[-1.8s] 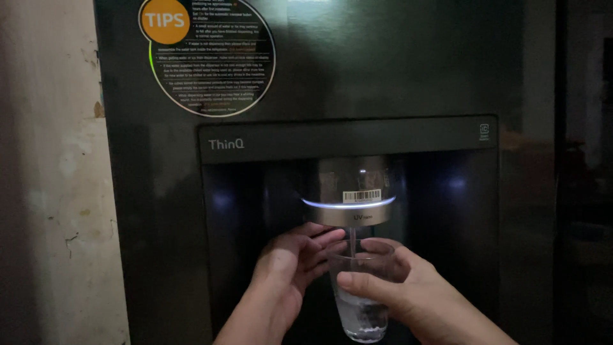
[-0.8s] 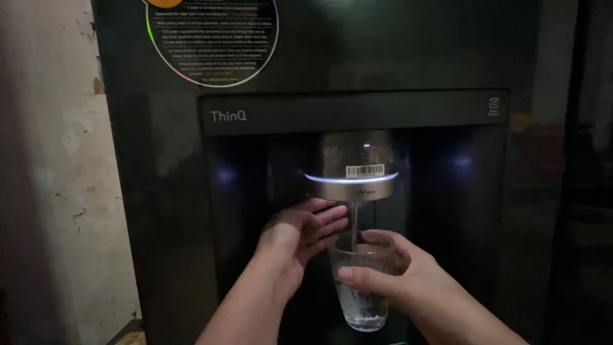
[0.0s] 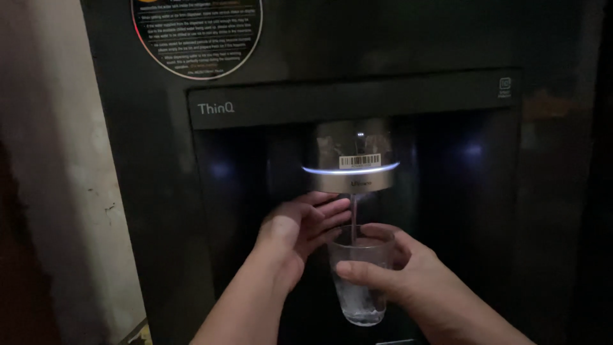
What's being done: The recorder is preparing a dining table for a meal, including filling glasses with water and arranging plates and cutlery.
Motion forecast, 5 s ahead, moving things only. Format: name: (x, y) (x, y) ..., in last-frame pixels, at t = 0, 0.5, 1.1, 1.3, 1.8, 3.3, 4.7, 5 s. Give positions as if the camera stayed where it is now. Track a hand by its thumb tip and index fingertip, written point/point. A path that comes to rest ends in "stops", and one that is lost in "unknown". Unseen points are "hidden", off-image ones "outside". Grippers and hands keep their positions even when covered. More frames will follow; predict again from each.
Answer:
small clear drinking glass: (361, 278) (350, 282) (381, 291) (395, 280) (408, 281) hidden hidden hidden
left hand: (318, 211)/(331, 194) (311, 214)/(331, 191) (327, 206)/(347, 203) (335, 200)/(362, 198) (352, 214)/(376, 202) unknown
right hand: (344, 262)/(368, 239) (327, 277)/(356, 245) (360, 283)/(387, 250) (373, 273)/(403, 242) (387, 271)/(417, 242) unknown

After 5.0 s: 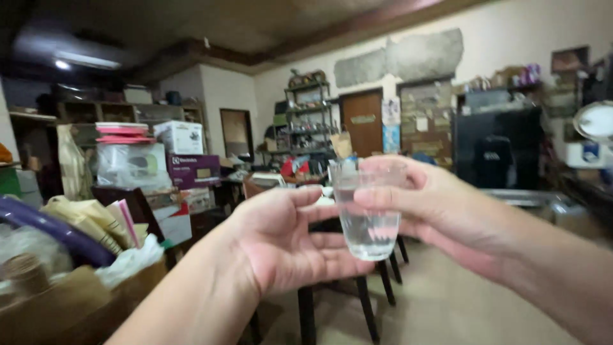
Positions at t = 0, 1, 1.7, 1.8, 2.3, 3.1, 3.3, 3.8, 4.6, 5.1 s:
small clear drinking glass: (369, 210) (348, 149) (260, 157) (261, 154) (277, 155) (284, 169) (282, 169) (286, 174) (292, 176) (294, 180)
left hand: (318, 191)/(363, 209) (316, 178)/(339, 188) (262, 179)/(278, 187) (262, 175)/(280, 183) (273, 178)/(288, 186) (285, 182)/(295, 192) (283, 183)/(292, 193) (281, 190)/(288, 202) (286, 193)/(295, 205) (289, 195)/(295, 209)
right hand: (365, 197)/(354, 172) (345, 176)/(335, 164) (274, 176)/(276, 163) (273, 178)/(275, 165) (288, 180)/(291, 170) (295, 192)/(300, 184) (291, 194)/(296, 185) (291, 202)/(295, 193) (296, 204)/(301, 196) (298, 206)/(302, 197)

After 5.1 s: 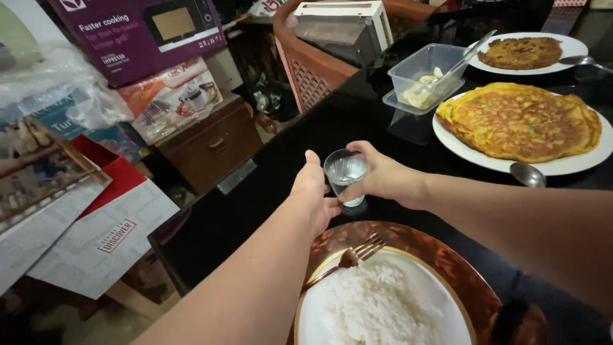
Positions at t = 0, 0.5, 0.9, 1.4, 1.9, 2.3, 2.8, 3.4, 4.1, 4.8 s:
small clear drinking glass: (347, 177) (364, 198) stops
copper fork: (335, 266) (335, 266) (331, 272) (319, 267) (330, 270) (335, 288) outside stops
copper spoon: (512, 328) (512, 328) (512, 328) (493, 327) (519, 341) (527, 343) (535, 323) hidden hidden hidden
left hand: (309, 151)/(328, 173) (302, 212)/(305, 208) (309, 295)/(305, 283) (300, 290)/(297, 284) (302, 288)/(304, 274) (312, 293)/(304, 273) (366, 291)/(357, 244) unknown
right hand: (345, 198)/(345, 151) (372, 195)/(380, 145) (430, 227)/(426, 198) (485, 337)/(503, 336) outside/(511, 342) outside/(517, 344) (515, 307)/(534, 311) outside unknown

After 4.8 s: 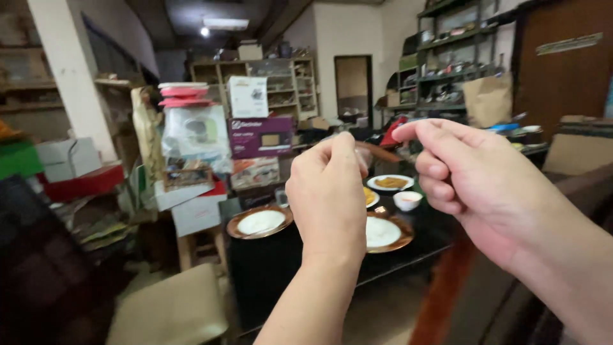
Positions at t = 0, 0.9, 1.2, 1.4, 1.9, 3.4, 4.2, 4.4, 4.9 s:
left hand: (342, 136)/(359, 170) (452, 83)/(466, 121) (449, 79)/(463, 109) (427, 99)/(450, 120) (407, 128)/(431, 133) (384, 137)/(396, 150) (359, 167)/(369, 181) (359, 171)/(372, 185) (387, 163)/(401, 184)
right hand: (423, 130)/(399, 142) (516, 103)/(489, 119) (519, 94)/(496, 110) (510, 108)/(490, 118) (499, 113)/(481, 122) (481, 113)/(468, 127) (474, 155)/(461, 163) (475, 155)/(464, 164) (478, 159)/(466, 167)

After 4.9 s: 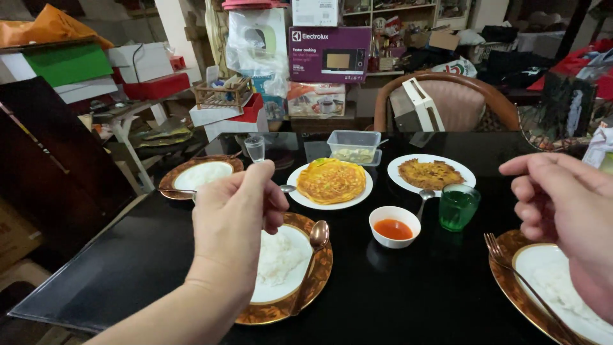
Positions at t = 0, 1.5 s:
left hand: (264, 164)/(278, 202) (262, 161)/(280, 181)
right hand: (538, 167)/(511, 174) (571, 121)/(543, 139)

